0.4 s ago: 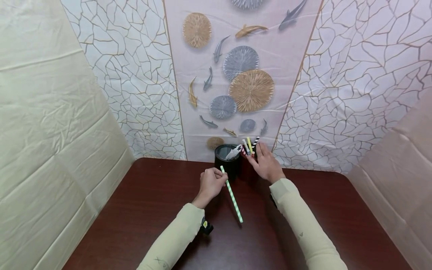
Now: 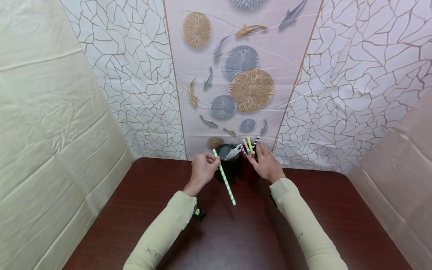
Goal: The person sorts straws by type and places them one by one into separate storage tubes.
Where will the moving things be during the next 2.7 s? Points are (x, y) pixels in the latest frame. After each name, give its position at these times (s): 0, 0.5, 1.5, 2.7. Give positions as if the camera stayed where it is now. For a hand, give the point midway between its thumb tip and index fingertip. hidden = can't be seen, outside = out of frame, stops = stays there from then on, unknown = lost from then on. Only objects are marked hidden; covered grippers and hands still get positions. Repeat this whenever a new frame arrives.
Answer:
green and white striped straw: (224, 177) (222, 151) (244, 119) (250, 147)
left hand: (224, 159) (221, 133) (245, 102) (243, 120)

